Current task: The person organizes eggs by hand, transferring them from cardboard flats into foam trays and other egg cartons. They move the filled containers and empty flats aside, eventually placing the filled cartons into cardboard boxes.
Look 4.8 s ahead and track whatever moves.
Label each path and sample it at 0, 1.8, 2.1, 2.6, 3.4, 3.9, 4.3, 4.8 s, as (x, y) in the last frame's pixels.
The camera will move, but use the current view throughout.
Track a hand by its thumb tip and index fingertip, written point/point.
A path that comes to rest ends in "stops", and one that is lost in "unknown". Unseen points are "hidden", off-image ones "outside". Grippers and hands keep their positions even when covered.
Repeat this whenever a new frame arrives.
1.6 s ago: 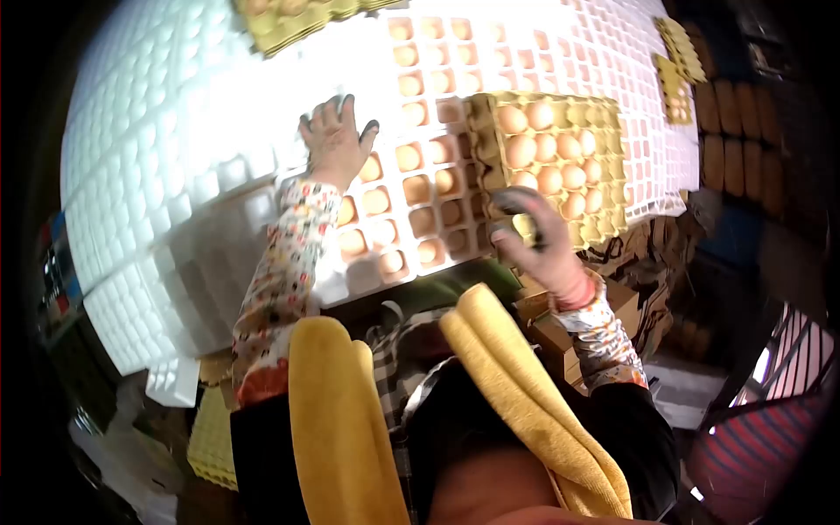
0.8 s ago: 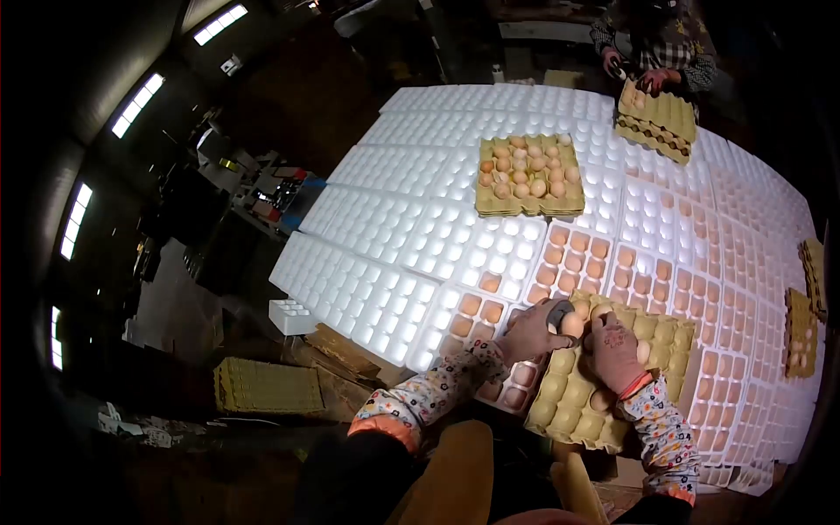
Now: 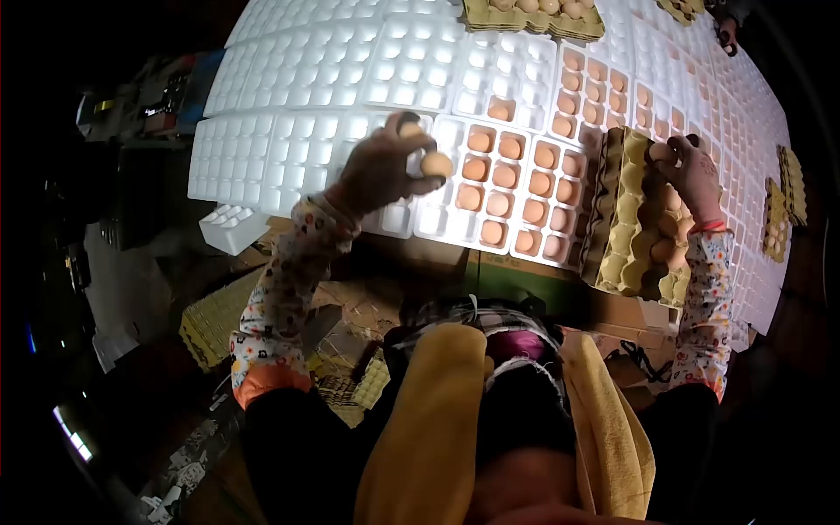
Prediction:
yellow cardboard egg flat: (646, 218) (646, 218) (646, 218) (646, 218) (646, 218) (693, 222) (743, 289) (743, 290)
handful of brown eggs: hidden (677, 198) (686, 223) (636, 177) hidden hidden hidden hidden
handful of brown eggs: hidden (691, 231) (720, 210) (700, 188) hidden hidden hidden hidden
handful of brown eggs: hidden hidden hidden hidden hidden hidden (688, 295) (706, 295)
left hand: (443, 179)/(436, 145) (702, 191)/(689, 188) (694, 232)/(686, 215) (646, 194)/(628, 156) (526, 60)/(527, 42) (697, 193)/(701, 156) (671, 243)/(689, 212) (695, 257)/(687, 256)
right hand: (660, 164)/(665, 142) (686, 240)/(693, 223) (717, 224)/(715, 201) (694, 204)/(701, 174) (594, 82)/(594, 65) (731, 282)/(735, 278) (727, 298)/(721, 301) (703, 299)/(702, 284)

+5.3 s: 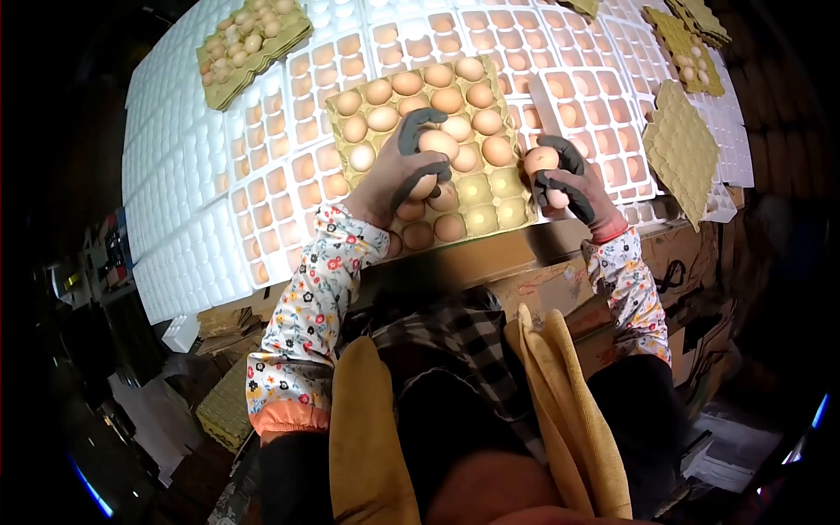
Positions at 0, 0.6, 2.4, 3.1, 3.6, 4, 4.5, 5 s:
handful of brown eggs: (430, 160) (416, 26) hidden hidden hidden hidden hidden hidden
handful of brown eggs: (546, 173) (466, 8) hidden hidden hidden hidden hidden hidden
handful of brown eggs: hidden hidden (396, 49) (411, 103) (344, 15) hidden hidden hidden
handful of brown eggs: hidden hidden (525, 82) (492, 70) outside hidden hidden hidden
handful of brown eggs: hidden hidden hidden hidden hidden hidden (416, 124) (392, 137)
handful of brown eggs: hidden hidden hidden hidden hidden hidden (445, 92) (493, 113)
left hand: (450, 155)/(449, 137) (414, 39)/(412, 17) (401, 45)/(401, 40) (410, 105)/(401, 90) (344, 26)/(343, 10) outside (426, 115)/(415, 101) (416, 127)/(408, 122)
right hand: (545, 169)/(540, 143) (460, 21)/(472, 3) (509, 63)/(505, 62) (494, 113)/(485, 74) (405, 4)/outside outside (455, 99)/(439, 75) (473, 112)/(468, 89)

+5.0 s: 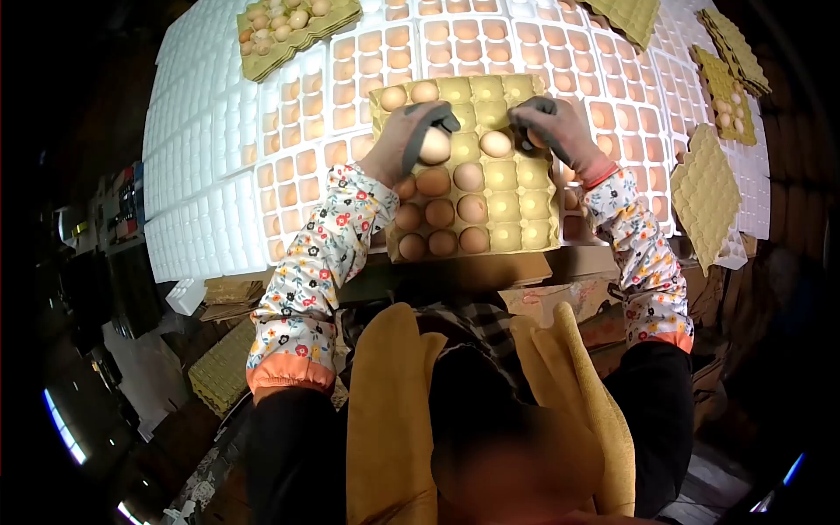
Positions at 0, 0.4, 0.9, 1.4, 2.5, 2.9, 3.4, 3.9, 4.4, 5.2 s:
handful of brown eggs: (433, 144) (439, 163) (462, 79) (524, 4) hidden hidden hidden hidden hidden hidden
handful of brown eggs: (535, 136) (534, 186) (481, 211) outside hidden hidden hidden hidden hidden hidden
handful of brown eggs: hidden hidden hidden hidden (387, 91) (352, 97) (390, 125) (347, 150) (276, 195) (218, 241)
handful of brown eggs: hidden hidden hidden hidden (417, 86) (413, 95) (427, 78) (417, 126) (424, 150) (236, 234)
left hand: (460, 140)/(451, 131) (458, 184)/(463, 163) (481, 99)/(461, 67) (519, 12)/outside (382, 114)/(378, 84) (354, 89)/(359, 83) (400, 147)/(383, 125) (361, 134)/(364, 117) (398, 180)/(382, 153) (218, 242)/(216, 224)
right hand: (517, 132)/(514, 107) (532, 204)/(525, 163) (478, 250)/(474, 220) outside (419, 43)/(414, 35) (421, 103)/(417, 84) (421, 76)/(423, 74) (423, 128)/(420, 106) (437, 164)/(432, 132) (238, 240)/(232, 221)

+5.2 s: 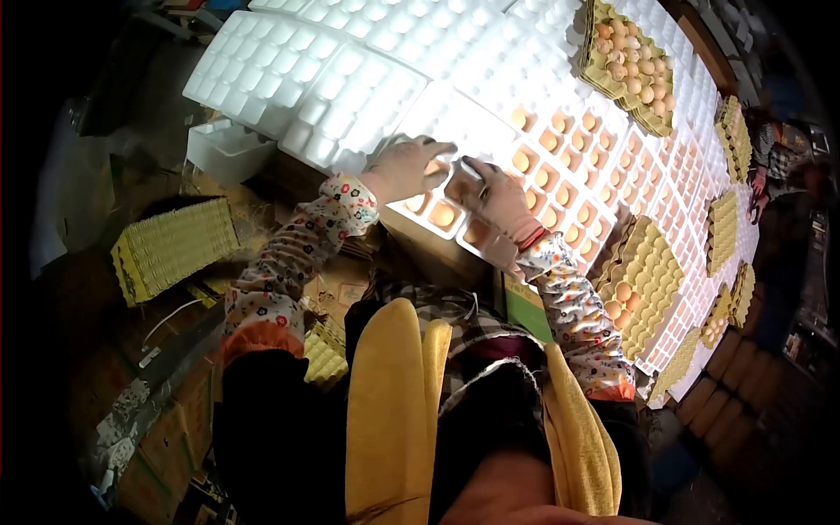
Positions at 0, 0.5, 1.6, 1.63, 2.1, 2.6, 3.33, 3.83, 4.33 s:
yellow cardboard egg flat: (637, 286) (637, 286) (637, 286) (637, 286) (637, 286) (637, 286) (637, 286) (616, 280) (694, 350)
handful of brown eggs: hidden (622, 319) (635, 316) (639, 312) (633, 299) (547, 119) hidden hidden hidden
handful of brown eggs: hidden hidden (607, 331) (610, 334) (511, 196) hidden hidden hidden hidden
left hand: (443, 172)/(449, 146) (571, 225)/(585, 207) (599, 346)/(605, 319) (602, 348)/(607, 318) (512, 204)/(513, 175) (521, 108)/(520, 82) (523, 122)/(526, 97) (609, 291)/(622, 258) (617, 292)/(623, 264)
right hand: (466, 194)/(468, 164) (612, 318)/(623, 305) (638, 326)/(646, 314) (641, 323)/(649, 312) (628, 314)/(643, 293) (555, 138)/(560, 111) (658, 94)/(661, 96) (654, 339)/(649, 338) (675, 394)/(683, 389)

